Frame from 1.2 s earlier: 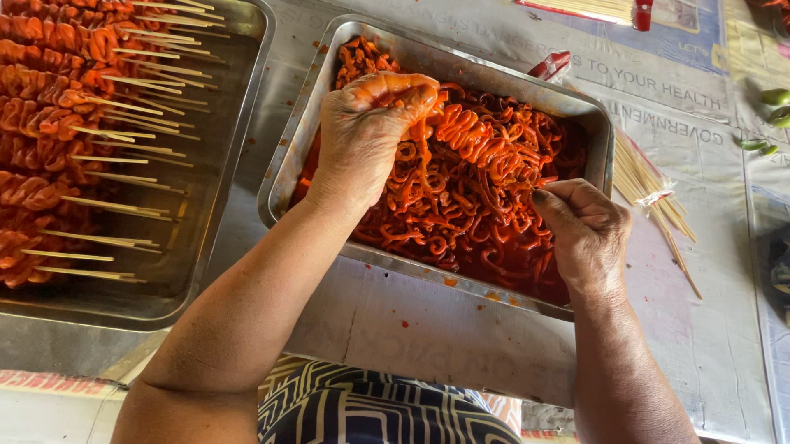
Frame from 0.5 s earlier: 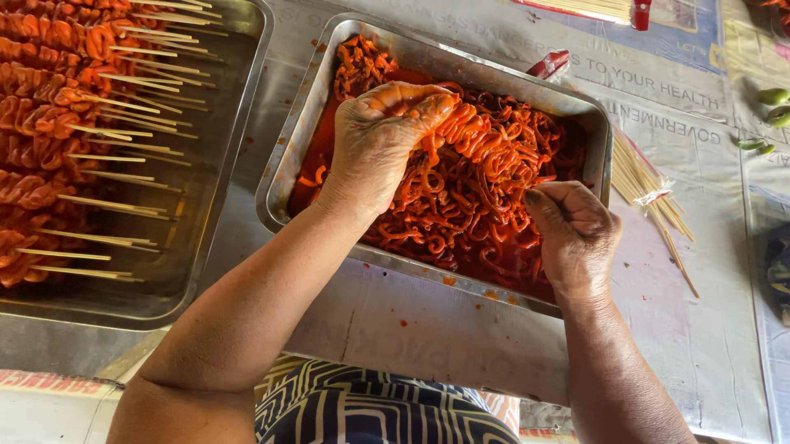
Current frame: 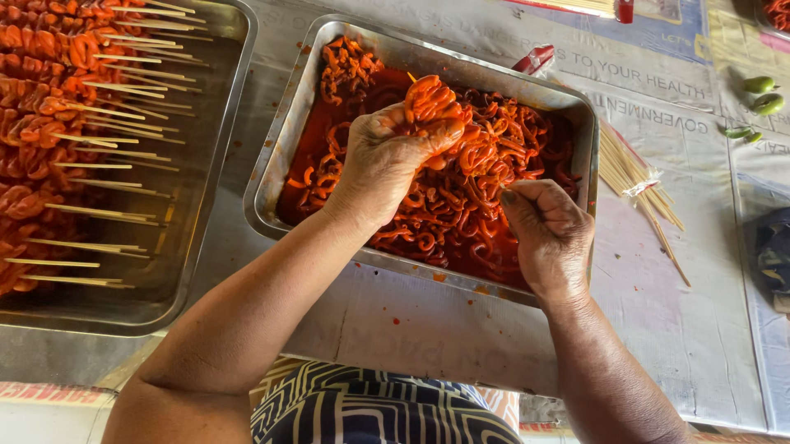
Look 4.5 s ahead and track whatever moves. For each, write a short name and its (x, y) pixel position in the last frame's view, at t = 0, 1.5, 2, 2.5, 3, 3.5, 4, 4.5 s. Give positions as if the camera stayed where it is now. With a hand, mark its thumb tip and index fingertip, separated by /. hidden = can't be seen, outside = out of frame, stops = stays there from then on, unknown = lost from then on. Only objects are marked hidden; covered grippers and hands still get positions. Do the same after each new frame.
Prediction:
bamboo skewer with red intestine folds: (463, 138) (462, 140) (459, 146) (464, 152) (467, 154) (470, 154) (474, 154) (475, 144)
red marinated intestine strand: (431, 109) (431, 114) (429, 120) (428, 123) (434, 132) (438, 134) (434, 133) (406, 130)
left hand: (451, 127)/(457, 110) (482, 178)/(477, 159) (466, 154)/(464, 138) (448, 142)/(448, 123) (433, 119)/(446, 113) (442, 120)/(455, 116) (449, 147)/(454, 134) (409, 100)/(417, 100)
right hand: (507, 197)/(508, 197) (505, 197)/(504, 199) (508, 202)/(506, 201) (510, 203)/(507, 203) (514, 203)/(512, 207) (512, 203)/(511, 202) (523, 201)/(522, 199) (538, 194)/(541, 185)

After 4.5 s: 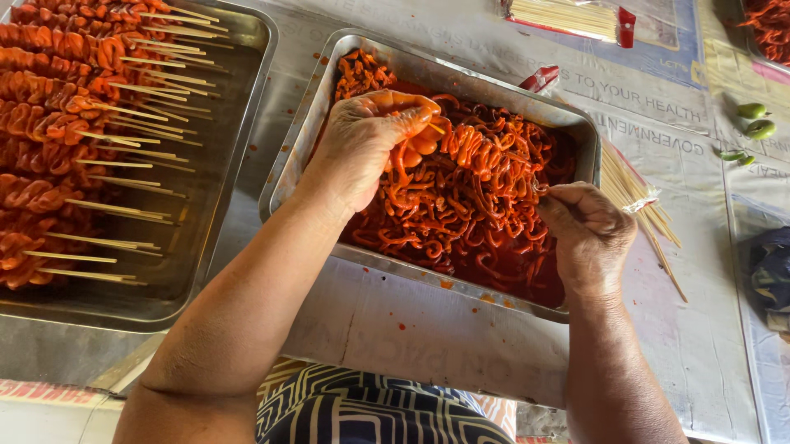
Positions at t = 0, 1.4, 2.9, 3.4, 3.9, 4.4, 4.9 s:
bamboo skewer with red intestine folds: (483, 153) (496, 144) (486, 149) (486, 147) (484, 146) (485, 145) (495, 144)
red marinated intestine strand: (417, 138) (431, 150) (434, 139) (422, 139) (419, 135) (426, 133) (438, 134)
left hand: (422, 109)/(429, 109) (434, 129)/(442, 122) (444, 125)/(451, 110) (427, 111)/(434, 108) (428, 110)/(432, 102) (433, 109)/(440, 99) (442, 117)/(454, 107)
right hand: (544, 203)/(546, 194) (542, 200)/(546, 192) (534, 206)/(530, 198) (554, 200)/(559, 191) (550, 199)/(555, 190) (542, 193)/(547, 188) (545, 198)/(546, 193)

